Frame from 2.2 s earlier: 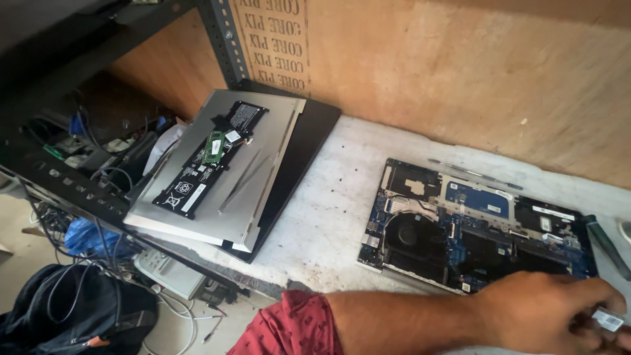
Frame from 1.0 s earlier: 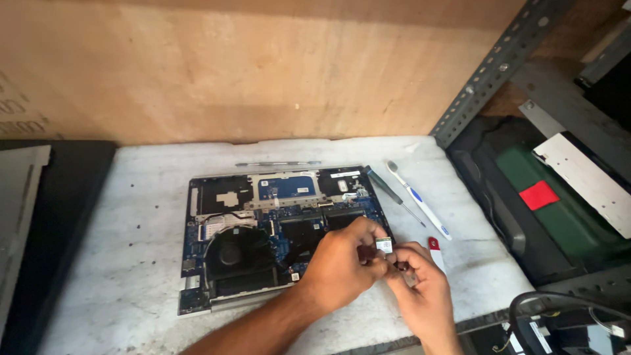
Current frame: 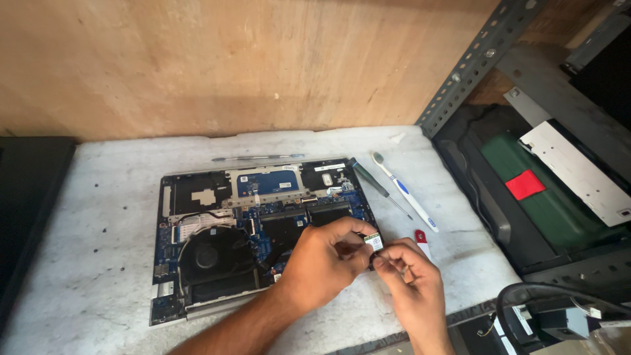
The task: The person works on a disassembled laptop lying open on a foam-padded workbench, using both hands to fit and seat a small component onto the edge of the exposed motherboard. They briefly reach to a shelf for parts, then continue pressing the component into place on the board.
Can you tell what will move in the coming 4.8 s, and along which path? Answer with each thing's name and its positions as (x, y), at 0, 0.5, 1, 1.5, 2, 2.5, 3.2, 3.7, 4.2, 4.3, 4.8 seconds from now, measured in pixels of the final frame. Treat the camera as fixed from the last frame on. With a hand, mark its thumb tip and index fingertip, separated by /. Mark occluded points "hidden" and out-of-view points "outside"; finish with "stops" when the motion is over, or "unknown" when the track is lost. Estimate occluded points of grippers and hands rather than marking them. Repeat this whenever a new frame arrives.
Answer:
small wireless card with white label: (374, 243) (374, 243) (374, 244) (375, 245) (377, 249) (379, 261) (369, 249) (366, 245) stops
left hand: (370, 252)/(372, 234) (369, 252)/(371, 235) (369, 253)/(372, 237) (368, 255)/(371, 238) (369, 259)/(371, 245) (372, 271)/(379, 255) (371, 265)/(374, 238) (367, 257)/(371, 232) (367, 259)/(371, 231) (368, 260)/(371, 232) (369, 254)/(365, 230)

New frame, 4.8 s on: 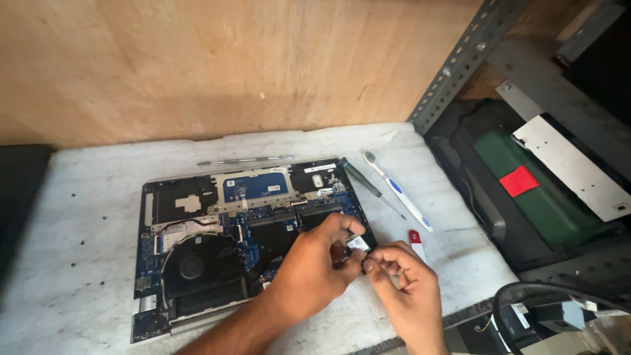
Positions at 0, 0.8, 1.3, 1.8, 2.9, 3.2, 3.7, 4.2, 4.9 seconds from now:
small wireless card with white label: (358, 245) (362, 249) (363, 249) (363, 251) (361, 254) (362, 254) (364, 252) (364, 258) (365, 260)
left hand: (362, 257)/(359, 232) (359, 257)/(358, 235) (360, 258)/(360, 237) (360, 259)/(359, 237) (365, 273)/(363, 241) (366, 274)/(362, 240) (365, 270)/(351, 240) (361, 268)/(350, 246) (363, 270)/(351, 249)
right hand: (367, 267)/(368, 264) (366, 268)/(370, 268) (367, 267)/(370, 267) (366, 267)/(370, 267) (368, 277)/(372, 269) (367, 280)/(371, 270) (372, 272)/(375, 268) (370, 283)/(377, 277) (368, 281)/(378, 275)

